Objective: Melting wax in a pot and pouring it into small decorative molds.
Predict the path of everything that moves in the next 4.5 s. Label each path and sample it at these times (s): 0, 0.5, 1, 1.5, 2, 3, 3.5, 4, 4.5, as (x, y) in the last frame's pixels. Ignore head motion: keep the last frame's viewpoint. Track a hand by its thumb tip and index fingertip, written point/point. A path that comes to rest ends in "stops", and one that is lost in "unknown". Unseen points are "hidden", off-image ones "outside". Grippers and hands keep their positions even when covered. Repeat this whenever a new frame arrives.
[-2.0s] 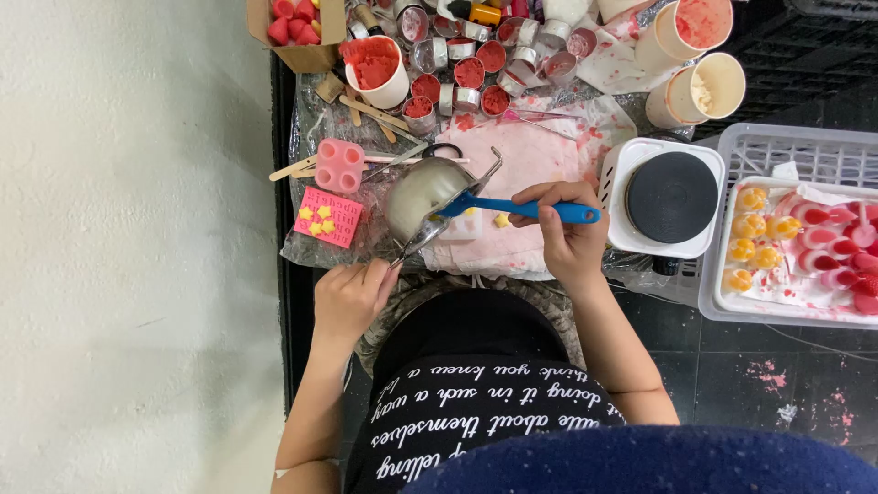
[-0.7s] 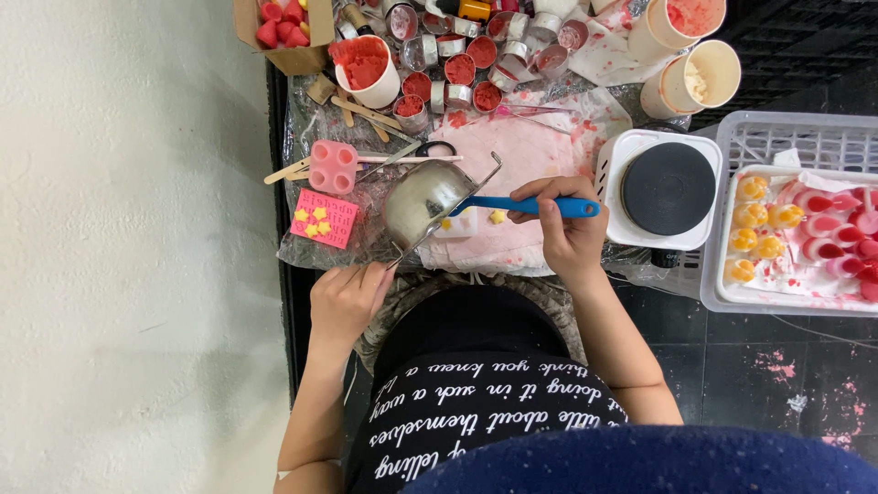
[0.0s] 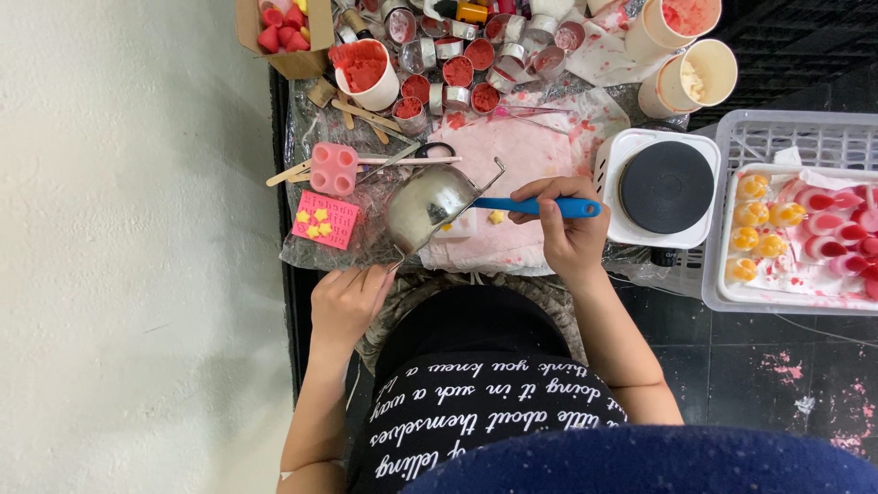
steel melting pot with wire handle: (429, 207) (434, 207) (436, 209) (431, 205) (405, 175) (556, 152) (696, 182) (716, 180) (716, 180)
blue silicone spatula: (524, 206) (529, 205) (530, 206) (526, 203) (506, 166) (687, 170) (771, 202) (751, 200) (752, 206)
left hand: (392, 269)/(377, 278) (391, 270)/(378, 277) (391, 271)/(376, 281) (391, 268)/(374, 282) (375, 245)/(351, 251) (494, 219)/(457, 210) (621, 216)/(589, 198) (700, 263)/(743, 212) (723, 254)/(749, 213)
right hand: (547, 196)/(544, 192) (550, 196)/(549, 191) (552, 197)/(549, 192) (552, 192)/(548, 189) (536, 149)/(532, 150) (761, 173)/(747, 173) (858, 213)/(863, 191) (799, 226)/(820, 202) (798, 230)/(818, 208)

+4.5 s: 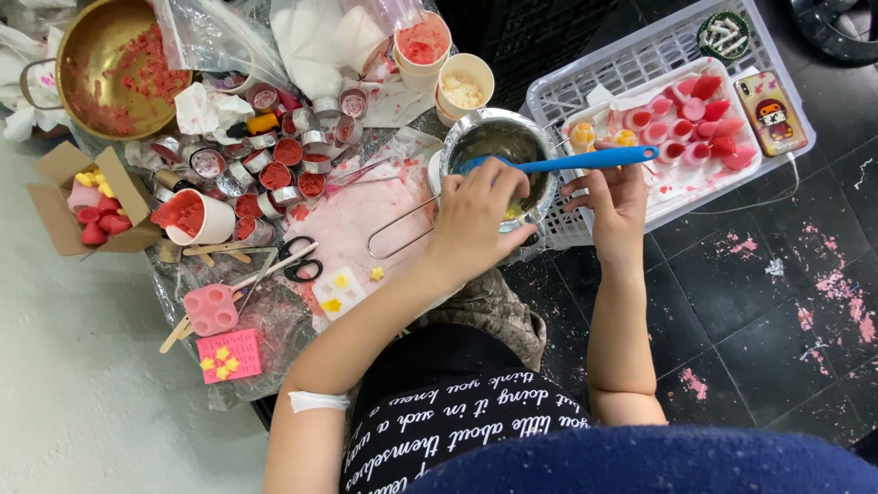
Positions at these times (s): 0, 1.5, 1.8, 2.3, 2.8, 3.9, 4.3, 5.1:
blue silicone spatula: (560, 163) (580, 171) (561, 188) (567, 182) (556, 196) stops
white silicone star mold: (338, 292) (338, 292) (338, 292) (338, 292) (338, 292) (329, 309) (332, 311) (529, 169)
left hand: (533, 232)/(524, 194) (494, 197)/(485, 183) (477, 188)/(482, 180) (362, 247)/(337, 217) (352, 329)/(294, 288) (336, 333)/(291, 282) (322, 344)/(273, 283) (497, 179)/(499, 111)
right hand: (593, 172)/(600, 145) (613, 174)/(619, 160) (591, 184)/(583, 195) (622, 144)/(609, 174) (642, 178)/(657, 167) (357, 296)/(349, 275) (364, 305)/(350, 286) (564, 156)/(544, 141)

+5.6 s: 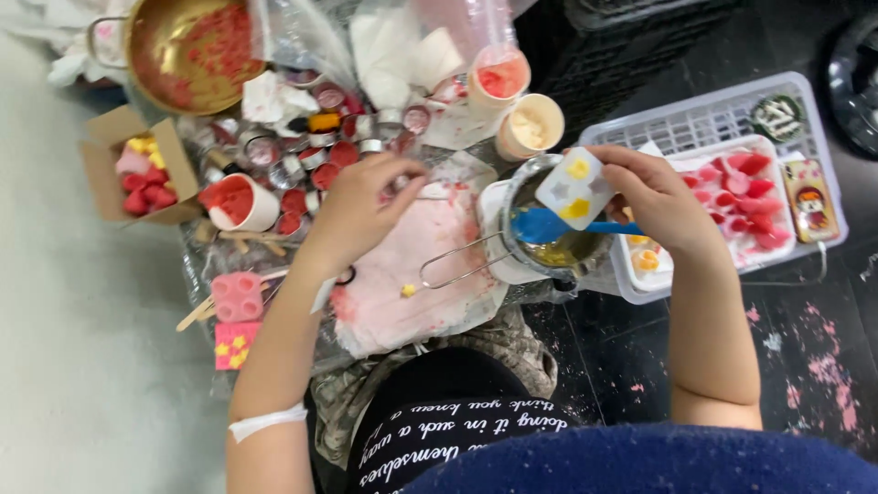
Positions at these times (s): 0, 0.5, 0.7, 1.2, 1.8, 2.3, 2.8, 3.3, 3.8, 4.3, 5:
white silicone star mold: (578, 188) (566, 190) (569, 193) (577, 190) (574, 199) (553, 190) (546, 179) (553, 179) (553, 175) stops
thin metal pick: hidden hidden (431, 197) hidden hidden hidden (578, 191) (569, 197) stops
left hand: (422, 185)/(424, 173) (400, 203)/(400, 199) (401, 202)/(398, 202) (546, 199)/(545, 187) (555, 240)/(565, 160) (552, 236)/(554, 153) (538, 184)/(539, 144) (529, 158)/(548, 145) (532, 158)/(549, 143) stops
right hand: (607, 170)/(584, 157) (594, 174)/(574, 162) (597, 175)/(578, 163) (611, 176)/(586, 161) (604, 178)/(582, 173) (594, 169)/(575, 163) (614, 193)/(615, 185) (594, 201)/(595, 192) (594, 202)/(593, 196) (605, 206)/(600, 198) (603, 206)/(597, 199)

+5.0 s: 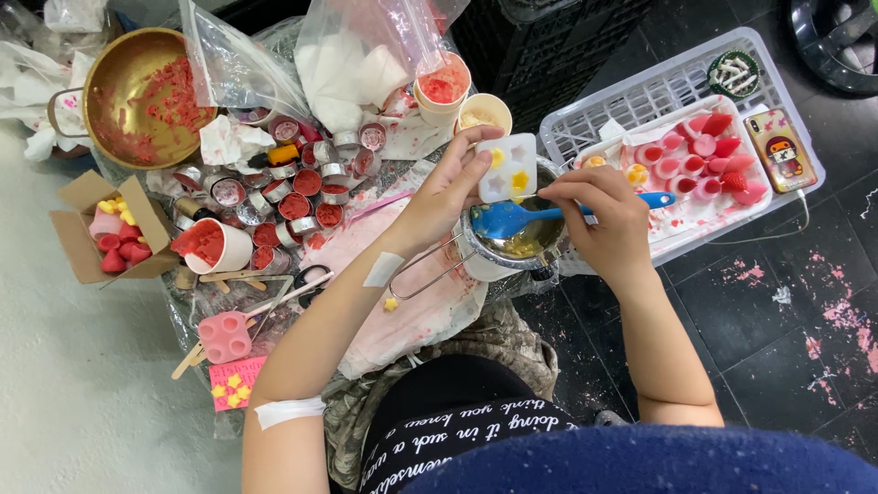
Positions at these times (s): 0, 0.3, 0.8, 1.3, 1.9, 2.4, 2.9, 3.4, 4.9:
white silicone star mold: (506, 167) (508, 171) (509, 168) (509, 170) (415, 179) (385, 245) stops
thin metal pick: (530, 193) (530, 192) (532, 191) (537, 191) (540, 193) (559, 208) (558, 228) (556, 230) (561, 247)
left hand: (484, 155)/(501, 137) (488, 158)/(504, 140) (487, 156)/(503, 137) (487, 156)/(503, 137) (398, 162)/(410, 142) (383, 219)/(381, 213) (389, 228)/(379, 212) (461, 276)/(451, 228) (484, 284)/(466, 242)
right hand: (558, 195)/(549, 189) (557, 192)/(548, 186) (558, 193)/(550, 187) (565, 194)/(556, 186) (573, 190)/(562, 185) (588, 217)/(586, 214) (589, 238)/(585, 238) (586, 234)/(587, 231) (579, 261)/(581, 253)

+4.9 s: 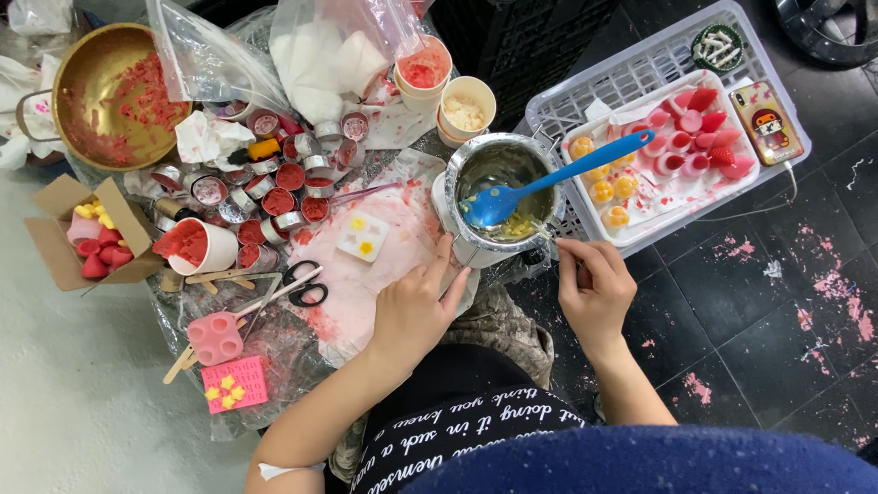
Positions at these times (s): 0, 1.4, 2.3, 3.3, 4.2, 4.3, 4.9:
steel melting pot with wire handle: (503, 192) (501, 201) (501, 201) (501, 201) (501, 201) (501, 201) (489, 216)
blue silicone spatula: (558, 176) (558, 176) (558, 176) (562, 190) (550, 211) (543, 216) (537, 221)
thin metal pick: (543, 235) (539, 220) (558, 217) (442, 188) (407, 211) (399, 221) (399, 221)
left hand: (466, 275)/(447, 234) (497, 227)/(492, 221) (496, 224)/(495, 224) (434, 210)/(435, 199) (418, 223)/(410, 217) (448, 255)/(436, 241) (444, 286)/(426, 282)
right hand: (561, 249)/(563, 240) (559, 237)/(565, 228) (577, 233)/(580, 224) (617, 184)/(631, 168) (556, 210)/(554, 217) (546, 216)/(550, 217) (521, 256)/(541, 228)

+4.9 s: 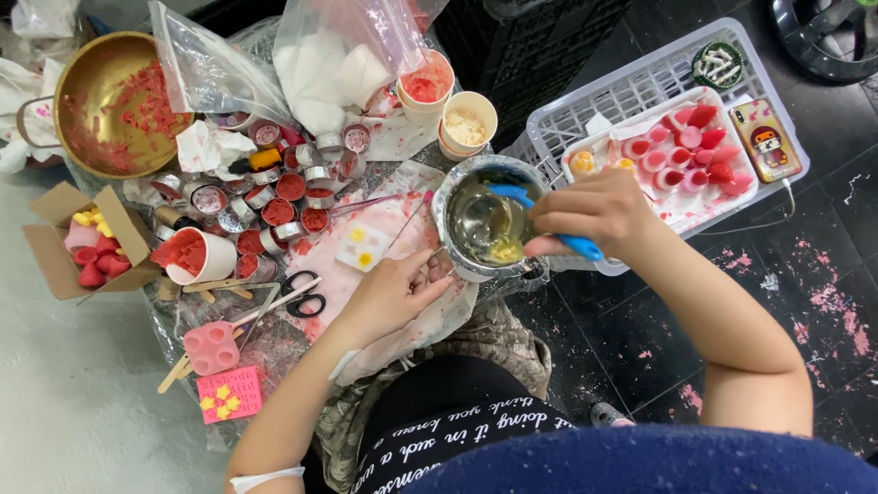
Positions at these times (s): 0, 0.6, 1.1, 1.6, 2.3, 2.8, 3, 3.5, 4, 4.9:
steel melting pot with wire handle: (495, 215) (500, 215) (502, 209) (511, 198) stops
blue silicone spatula: (546, 221) (566, 246) (586, 240) (604, 210) (613, 216) (605, 210) (611, 208) (616, 222) (618, 241) (618, 232)
slim metal tweezers: (257, 317) (257, 317) (257, 317) (257, 317) (257, 317) (257, 317) (242, 305) (248, 311) (340, 277) (514, 213)
left hand: (449, 285)/(431, 280) (459, 284)/(431, 289) (467, 281)/(438, 289) (456, 274)/(445, 260) (401, 194)/(393, 193) (280, 322)/(269, 321) (251, 317)/(241, 306) (277, 291)/(267, 288) (518, 245)/(518, 247) (513, 233)/(511, 227)
right hand: (528, 255)/(548, 227) (583, 243)/(572, 253) (619, 231)/(593, 236) (638, 195)/(618, 199) (676, 202)/(644, 213) (671, 202)/(638, 209) (673, 204)/(639, 211) (704, 229)/(654, 223) (695, 243)/(660, 250) (704, 237)/(670, 245)

